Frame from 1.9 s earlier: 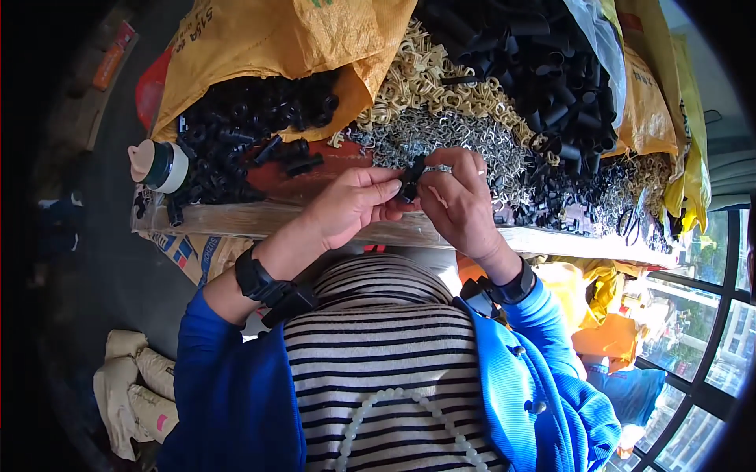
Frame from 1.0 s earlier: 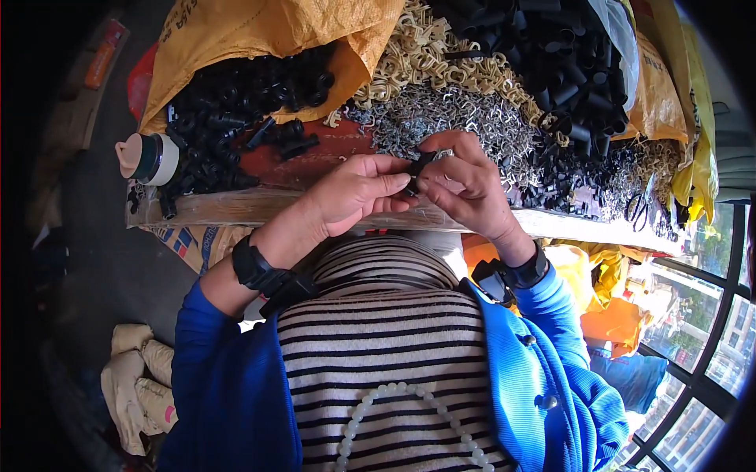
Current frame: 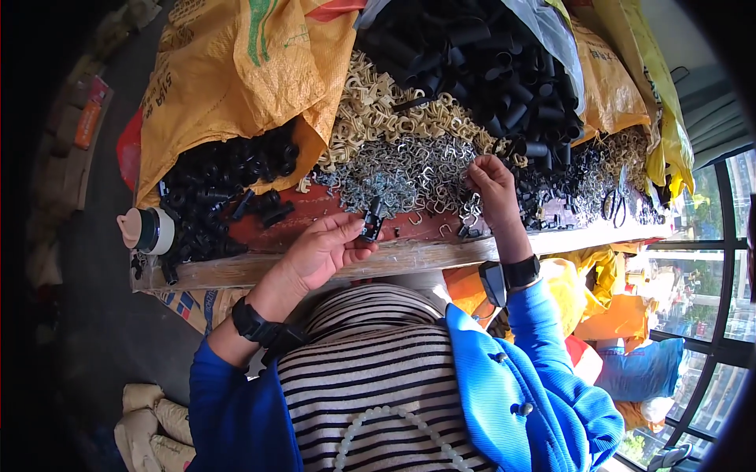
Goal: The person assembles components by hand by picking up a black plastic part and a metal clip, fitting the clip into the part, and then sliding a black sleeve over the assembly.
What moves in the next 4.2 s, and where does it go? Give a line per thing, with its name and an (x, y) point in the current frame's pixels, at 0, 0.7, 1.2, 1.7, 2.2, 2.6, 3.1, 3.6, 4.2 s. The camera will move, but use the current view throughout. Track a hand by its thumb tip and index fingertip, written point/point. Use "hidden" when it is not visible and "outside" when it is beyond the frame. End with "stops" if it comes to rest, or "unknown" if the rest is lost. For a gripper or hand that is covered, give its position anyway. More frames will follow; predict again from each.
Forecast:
black plastic part: (372, 222) (374, 198) (364, 195) (377, 208) (373, 213) (368, 214) (331, 200) (345, 196) (363, 201)
U-shaped metal clip: (470, 166) (400, 194) (381, 213) (385, 212) (377, 224) hidden hidden hidden hidden
beige plastic clip: hidden hidden hidden hidden hidden hidden hidden (397, 161) (361, 192)
left hand: (355, 221)/(371, 222) (356, 205)/(369, 196) (345, 203)/(361, 194) (356, 212)/(372, 204) (359, 215)/(377, 213) (359, 221)/(374, 218) (320, 207)/(330, 203) (337, 203)/(347, 199) (348, 207)/(361, 201)
right hand: (471, 165)/(468, 165) (407, 193)/(404, 197) (387, 205)/(388, 207) (395, 207)/(394, 208) (385, 224)/(387, 217) (375, 225)/(380, 213) (353, 158)/(353, 148) (400, 156)/(395, 165) (365, 194)/(366, 183)

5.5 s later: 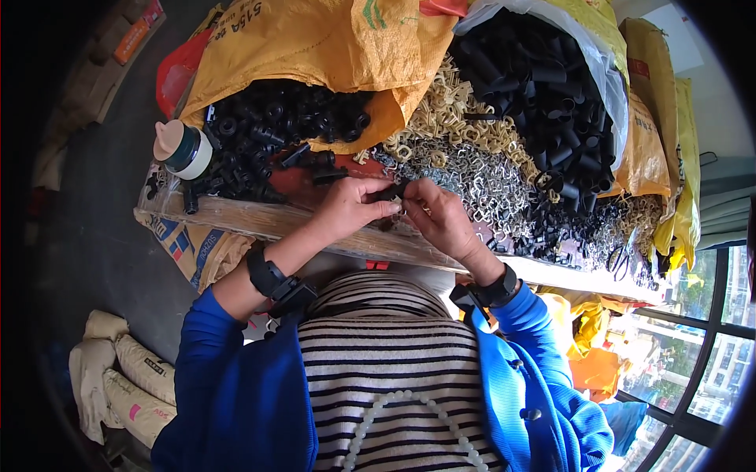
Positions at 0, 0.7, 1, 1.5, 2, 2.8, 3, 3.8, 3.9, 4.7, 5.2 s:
black plastic part: (391, 194) (385, 172) (383, 167) (377, 177) (378, 179) (409, 193) (418, 197) (437, 204) (438, 209) (428, 214) (427, 215)
beige plastic clip: (397, 203) (384, 181) (382, 175) (387, 183) (387, 185) (413, 193) (421, 195) hidden hidden hidden hidden
left hand: (392, 207)/(396, 189) (380, 181)/(385, 173) (382, 177)/(386, 165) (386, 186)/(386, 167) (386, 190)/(387, 172) (434, 200)/(445, 212) (421, 184)/(431, 199) (421, 197)/(429, 200) (420, 202)/(429, 204) (419, 201)/(429, 209) (421, 207)/(431, 212)
right hand: (406, 207)/(411, 199) (396, 212)/(397, 198) (393, 207)/(395, 193) (396, 211)/(398, 200) (403, 212)/(400, 203) (429, 222)/(438, 199) (481, 192)/(493, 166) (423, 218)/(425, 185) (417, 224)/(418, 191) (422, 218)/(420, 196) (413, 230)/(413, 198)

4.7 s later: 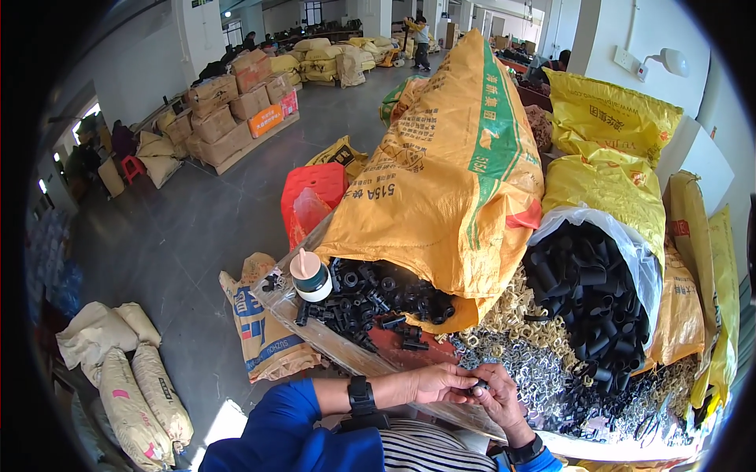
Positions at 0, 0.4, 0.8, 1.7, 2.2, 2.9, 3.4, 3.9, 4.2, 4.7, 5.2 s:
black plastic part: (478, 388) (477, 389) (476, 389) (454, 345) (459, 332) (461, 356) (460, 371) hidden hidden hidden hidden
black plastic sleeve: hidden hidden hidden hidden (619, 354) (489, 374) (483, 381) (476, 387) (482, 391) (516, 402) (534, 405)
beige plastic clip: hidden hidden hidden (449, 349) (452, 334) (455, 354) (461, 370) hidden hidden hidden hidden
left hand: (474, 378)/(481, 385) (475, 382)/(481, 388) (477, 383)/(482, 386) (447, 346)/(453, 343) (446, 334)/(454, 324) (456, 356)/(463, 350) (464, 378)/(470, 368) (477, 372)/(479, 367) (478, 370)/(482, 370) (458, 349)/(466, 346) (474, 370)/(480, 362)
right hand: (473, 390)/(476, 374) (464, 397)/(470, 375) (464, 399)/(474, 374) (594, 341)/(613, 335) (629, 356)/(623, 350) (496, 359)/(480, 348) (496, 356)/(478, 360) (483, 395)/(471, 353) (491, 390)/(477, 360) (541, 396)/(521, 375) (525, 410)/(540, 386)

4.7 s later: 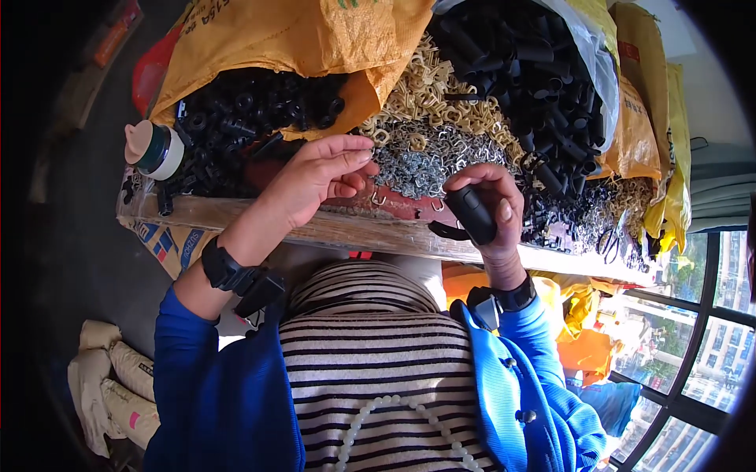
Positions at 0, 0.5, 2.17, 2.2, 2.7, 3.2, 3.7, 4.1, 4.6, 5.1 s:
black plastic part: hidden hidden (333, 173) (333, 173) (347, 185) (356, 191) (365, 196) (375, 199) (387, 209) (391, 208)
black plastic sleeve: (471, 215) (494, 215) hidden hidden hidden hidden hidden hidden hidden hidden
left hand: (362, 151)/(373, 145) (395, 176)/(400, 163) (319, 174)/(330, 169) (321, 175)/(332, 171) (365, 190)/(368, 193) (372, 195)/(376, 197) (383, 199)/(384, 204) (389, 206)/(392, 211) (380, 201)/(396, 198) (385, 207)/(398, 203)
right hand: (508, 204)/(467, 173) (483, 223)/(494, 187) (357, 187)/(358, 175) (356, 188)/(358, 177) (381, 196)/(386, 175) (389, 209)/(397, 199) (395, 215)/(401, 205) (401, 217)/(404, 213) (400, 218)/(402, 209) (396, 220)/(399, 218)

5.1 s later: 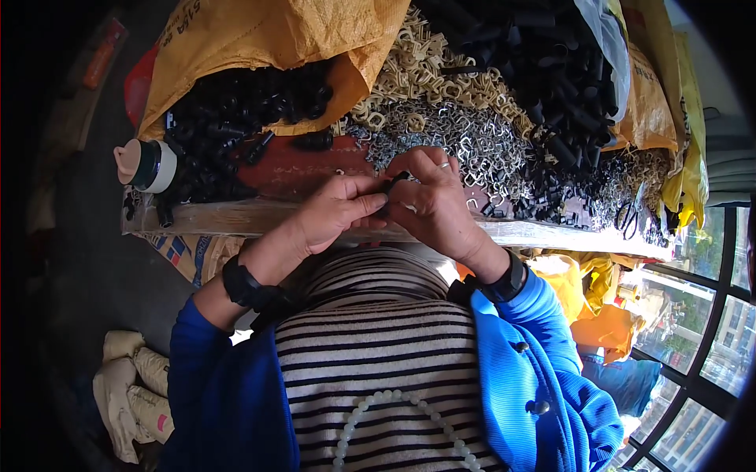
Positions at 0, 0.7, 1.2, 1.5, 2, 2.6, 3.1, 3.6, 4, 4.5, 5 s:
black plastic part: (390, 196) (391, 199) (391, 188) (387, 182) (396, 176) (386, 166) (390, 175) (399, 185) (401, 187) (397, 190) (381, 178)
left hand: (383, 195)/(398, 190) (385, 195)/(401, 192) (378, 181)/(398, 181) (372, 178)/(393, 178) (380, 174)/(400, 172) (364, 161)/(390, 157) (371, 173)/(392, 171) (378, 185)/(394, 181) (382, 186)/(398, 184) (384, 191)/(399, 189) (369, 182)/(384, 183)
right hand: (397, 208)/(399, 206) (402, 206)/(406, 204) (491, 155)/(494, 146) (494, 147)/(495, 150) (451, 155)/(430, 156) (417, 182)/(409, 176) (425, 173)/(419, 179) (408, 195)/(413, 190) (411, 202)/(415, 195) (405, 205)/(412, 193) (418, 135)/(421, 121)

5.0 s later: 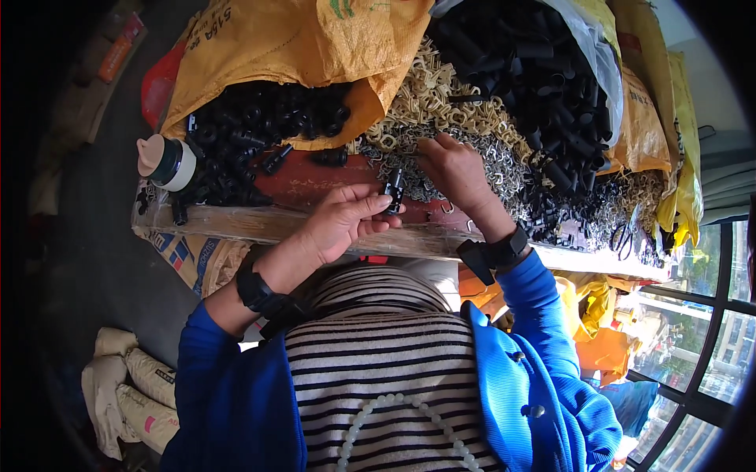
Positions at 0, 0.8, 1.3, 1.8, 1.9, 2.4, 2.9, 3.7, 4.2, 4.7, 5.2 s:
black plastic part: (392, 194) (401, 186) (403, 198) (392, 205) (396, 204) (398, 201) (392, 196) (411, 211) (420, 222) (419, 204) (408, 201)
beige plastic clip: hidden (406, 187) (406, 198) (393, 209) (397, 208) (400, 204) (392, 201) hidden hidden (415, 211) (406, 210)
black plastic sleeve: hidden hidden hidden hidden hidden hidden hidden hidden hidden (567, 181) (583, 189)
left hand: (381, 197)/(394, 198) (386, 188)/(401, 188) (389, 195)/(402, 200) (389, 201)/(399, 204) (390, 205)/(401, 206) (394, 199)/(402, 201) (384, 195)/(395, 196) (406, 201)/(417, 205) (413, 206)/(426, 214) (412, 204)/(422, 208) (400, 204)/(412, 192)
right hand: (427, 156)/(430, 144) (418, 179)/(412, 184) (417, 193)/(414, 195) (473, 199)/(478, 191) (494, 203)/(500, 196) (498, 198)/(506, 192) (500, 195)/(503, 186) (418, 212)/(420, 196) (424, 221)/(424, 201) (565, 182)/(576, 172) (577, 191)/(587, 181)

